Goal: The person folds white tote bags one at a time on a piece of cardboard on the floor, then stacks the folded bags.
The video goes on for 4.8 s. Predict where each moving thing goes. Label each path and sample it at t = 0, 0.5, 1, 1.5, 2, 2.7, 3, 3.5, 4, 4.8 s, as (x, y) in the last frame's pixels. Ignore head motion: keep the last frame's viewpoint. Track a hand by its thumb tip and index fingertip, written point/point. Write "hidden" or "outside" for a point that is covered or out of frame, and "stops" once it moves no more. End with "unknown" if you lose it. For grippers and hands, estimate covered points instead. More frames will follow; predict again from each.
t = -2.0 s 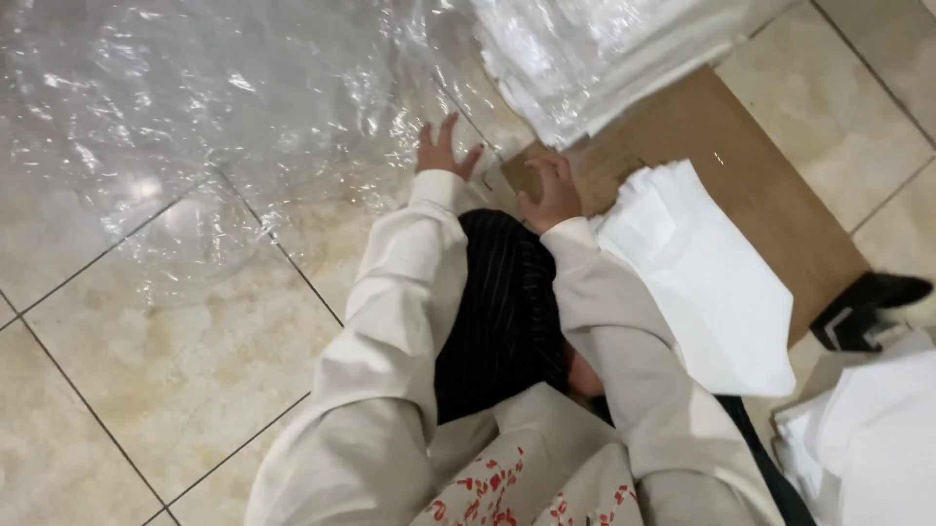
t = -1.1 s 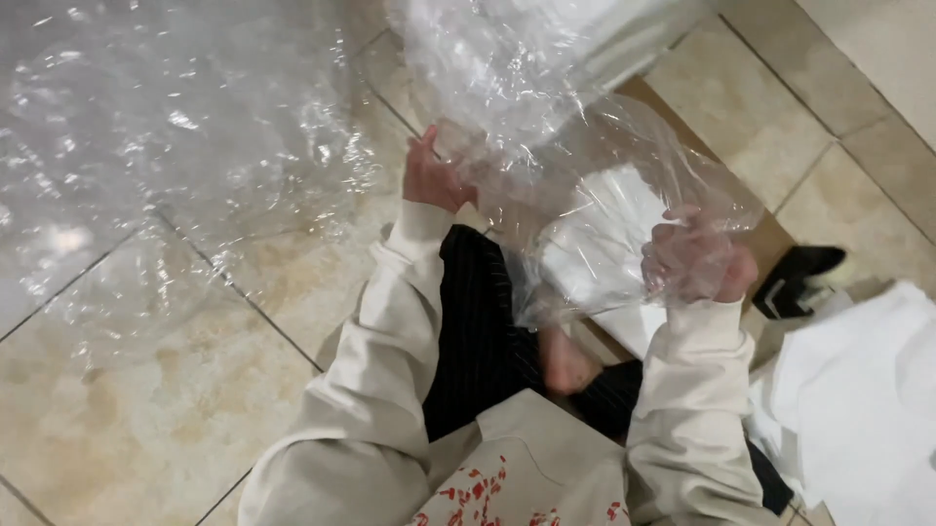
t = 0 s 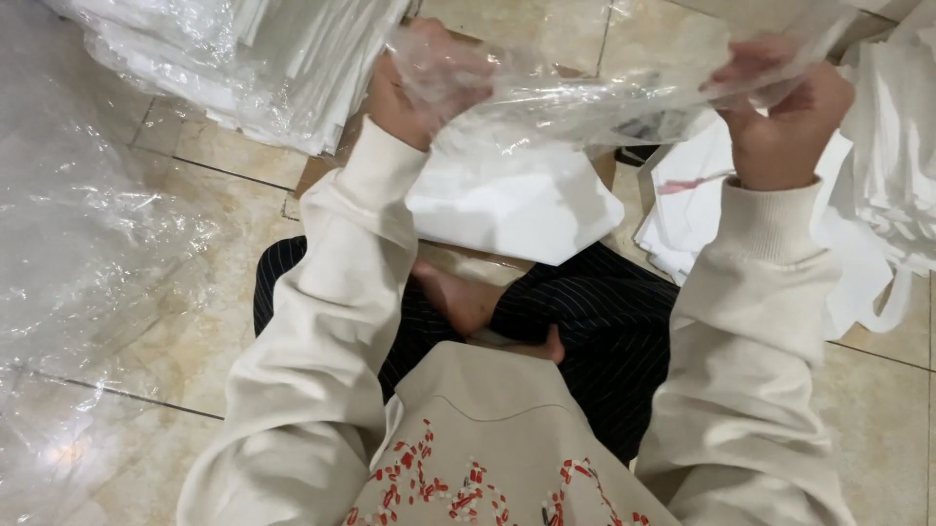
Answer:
clear plastic bag: (600, 95) (551, 181) (564, 195) (552, 195) (529, 182) (514, 139) (516, 112) (500, 111) (443, 159) (183, 234)
left hand: (493, 85)/(479, 65) (458, 153)/(449, 113) (405, 140)/(397, 133) (433, 206)/(445, 194) (450, 209)/(421, 202) (447, 171)/(444, 128) (448, 96)/(425, 58) (395, 104)/(372, 110) (386, 184)/(408, 121) outside
right hand: (718, 91)/(721, 72) (649, 230)/(642, 195) (719, 206)/(727, 181) (685, 244)/(729, 174) (593, 251)/(608, 236) (584, 205)/(606, 156) (598, 143)/(626, 97) (577, 149)/(604, 118) (523, 180)/(541, 172) (162, 303)/(152, 235)

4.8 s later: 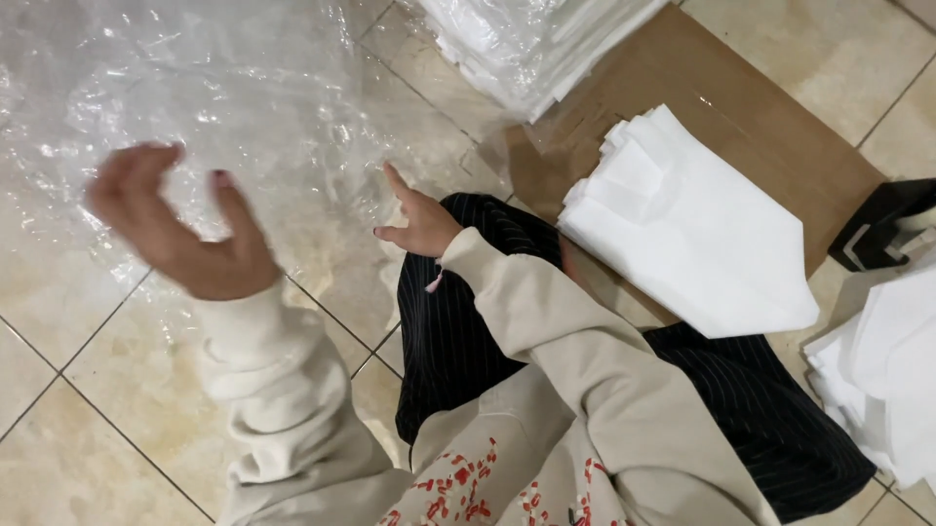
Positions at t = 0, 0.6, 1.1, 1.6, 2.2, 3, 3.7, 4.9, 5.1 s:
clear plastic bag: (395, 161) (446, 153) (446, 153) hidden hidden hidden hidden hidden hidden
stack of folded white tote bags: (690, 226) (696, 227) (688, 228) (715, 175) (834, 52) (842, 79) stops
white tote bag: (899, 365) (899, 365) (899, 365) (899, 365) (899, 365) (899, 365) outside (756, 224) (745, 238)
left hand: (203, 167)/(178, 148) (632, 197)/(600, 167) (614, 214)/(578, 183) (642, 167)/(614, 147) (763, 32)/(736, 14) (923, 176)/outside outside/(929, 351) (630, 219)/(637, 190) (620, 211)/(636, 194)
right hand: (374, 232)/(386, 162) (827, 332)/(872, 335) (762, 317)/(778, 325) (800, 256)/(825, 255) (898, 147)/(915, 147) outside outside (721, 270)/(742, 244) (709, 289)/(729, 266)

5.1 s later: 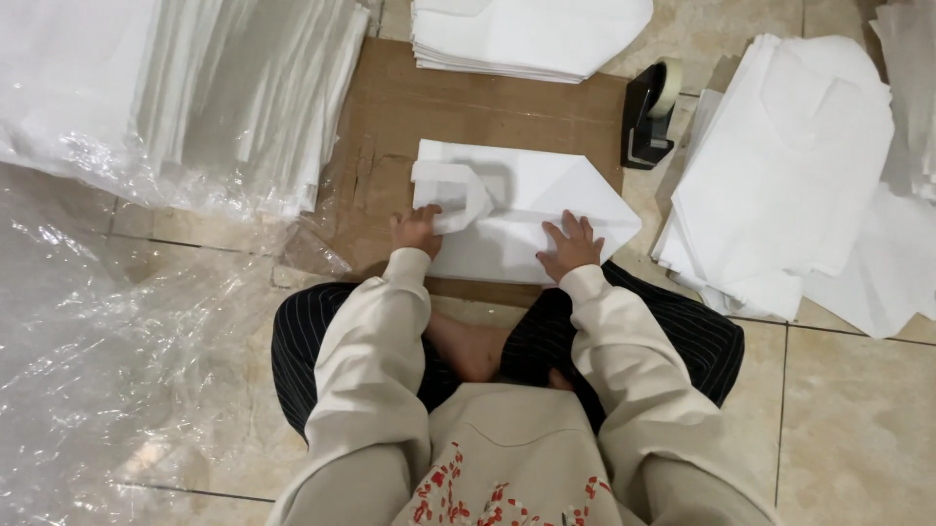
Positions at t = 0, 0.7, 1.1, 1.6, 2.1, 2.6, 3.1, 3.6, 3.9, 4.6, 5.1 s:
white tote bag: (519, 212) (523, 224) (518, 219) (514, 223) (532, 223) (529, 246) (529, 246) hidden hidden hidden hidden
white tote bag: (785, 153) (785, 153) (785, 153) (785, 153) (785, 153) (751, 267) (632, 166) (514, 212) (509, 218) (516, 227) (522, 185)
left hand: (435, 232)/(436, 212) (432, 228)/(410, 213) (415, 211)/(407, 184) (417, 197)/(400, 174) (627, 234)/(646, 194) (692, 295)/(701, 275) (432, 224)/(441, 201) (411, 257)/(400, 224) (424, 262)/(399, 227) (444, 231)/(414, 220) (419, 210)/(394, 202)
right hand: (539, 256)/(545, 227) (556, 248)/(569, 220) (571, 228)/(609, 202) (573, 235)/(606, 203) (697, 251)/(733, 213) (837, 311)/(826, 306) (816, 214)/(779, 239) (606, 260)/(603, 250) (580, 258)/(621, 229) (606, 269)/(653, 236) (647, 233)/(670, 226)

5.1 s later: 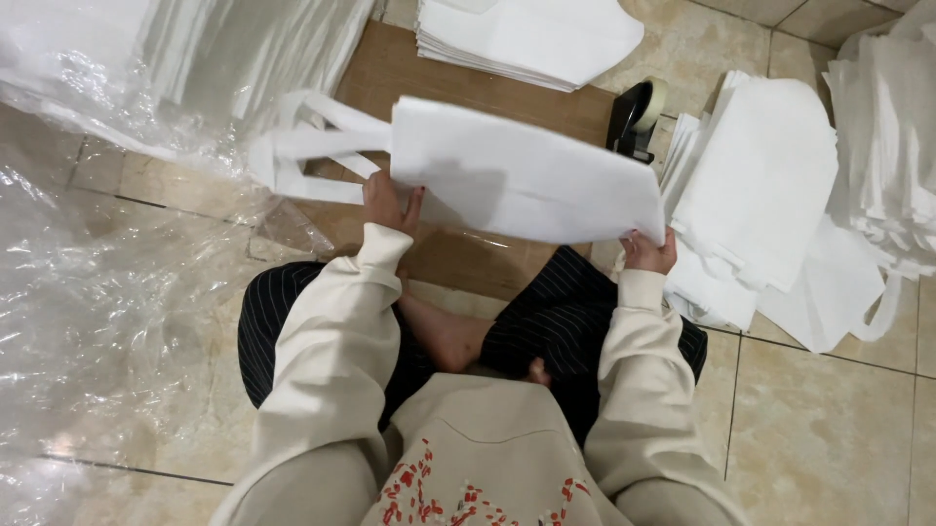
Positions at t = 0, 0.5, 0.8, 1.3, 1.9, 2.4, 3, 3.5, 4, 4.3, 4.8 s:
white tote bag: (519, 175) (504, 218) (520, 186) (497, 210) (509, 212) (502, 206) (502, 206) (502, 206) hidden hidden hidden
white tote bag: (760, 178) (760, 178) (760, 178) (760, 178) (760, 178) (760, 178) (823, 181) (572, 181) (510, 214) stops
left hand: (418, 188)/(393, 177) (421, 212)/(407, 203) (420, 198)/(395, 175) (397, 205)/(390, 182) (623, 242)/(643, 225) (671, 228)/(700, 218) (763, 198)/(783, 182) (437, 175)/(440, 182) (482, 263)/(475, 257) (475, 245)/(475, 217) (403, 204)/(382, 185)
right hand: (631, 233)/(653, 228) (623, 238)/(642, 225) (631, 234)/(652, 228) (595, 244)/(607, 243) (719, 263)/(750, 262) (683, 257)/(690, 252) (753, 252)/(727, 239) (649, 234)/(658, 230) (573, 257)/(611, 249) (569, 258)/(602, 241) (572, 258)/(601, 242)

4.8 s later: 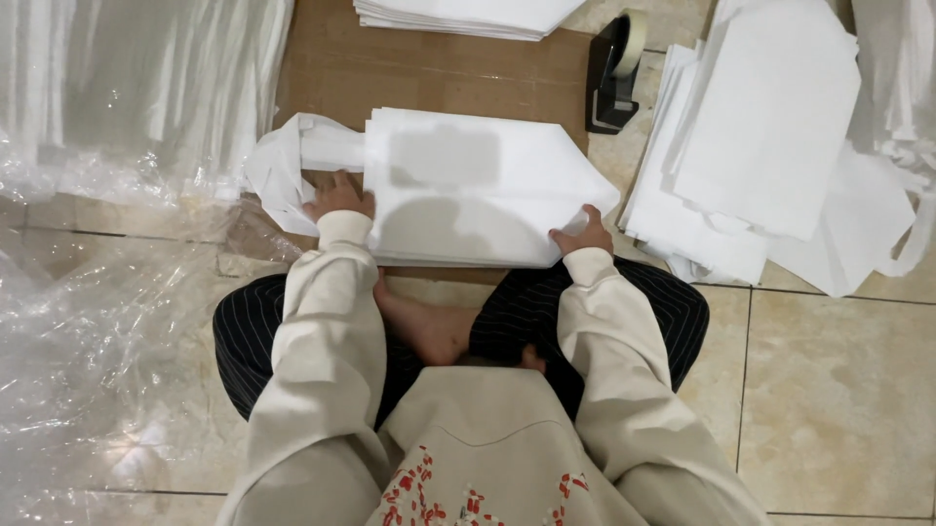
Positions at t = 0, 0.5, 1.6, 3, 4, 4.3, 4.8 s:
white tote bag: (483, 187) (481, 188) (466, 168) (486, 183) (446, 179) stops
white tote bag: (771, 117) (771, 117) (771, 117) (771, 117) (771, 117) (771, 146) (712, 145)
left hand: (366, 195)/(342, 177) (400, 192)/(370, 175) (362, 191)/(344, 166) (389, 200)/(376, 161) (660, 198)/(709, 175) (704, 192)/(722, 182) (570, 198)/(563, 180)
right hand: (555, 229)/(587, 207) (577, 196)/(602, 169) (581, 210)/(614, 180) (587, 197)/(607, 170) (679, 228)/(679, 225) (672, 213)/(665, 214) (720, 233)/(698, 215)

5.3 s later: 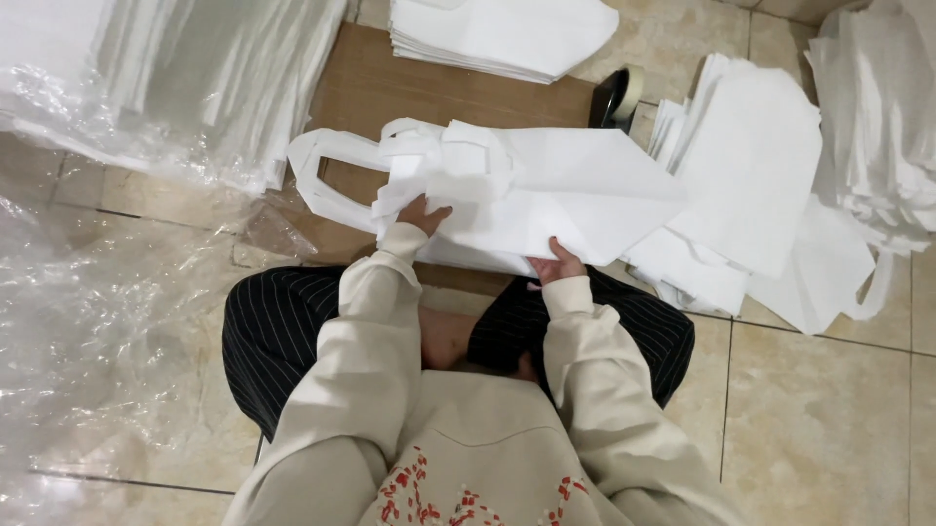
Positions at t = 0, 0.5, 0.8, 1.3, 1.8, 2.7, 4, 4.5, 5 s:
white tote bag: (548, 190) (513, 193) (504, 193) (500, 197) (485, 199) (495, 198) (509, 182) (502, 174) (487, 223)
left hand: (451, 205)/(425, 196) (438, 212)/(416, 191) (401, 192)/(374, 155) (402, 197)/(407, 185) (459, 269)/(464, 250) (393, 188)/(353, 162) (412, 179)/(387, 184) (414, 204)/(381, 173) (423, 192)/(389, 161)
right hand: (550, 232)/(534, 246) (521, 247)/(521, 261) (520, 251)/(527, 263) (490, 247)/(505, 254) (528, 240)/(537, 259) (580, 242)/(608, 229) (605, 224)/(593, 233) (597, 239)/(591, 240) (598, 251)/(602, 237)

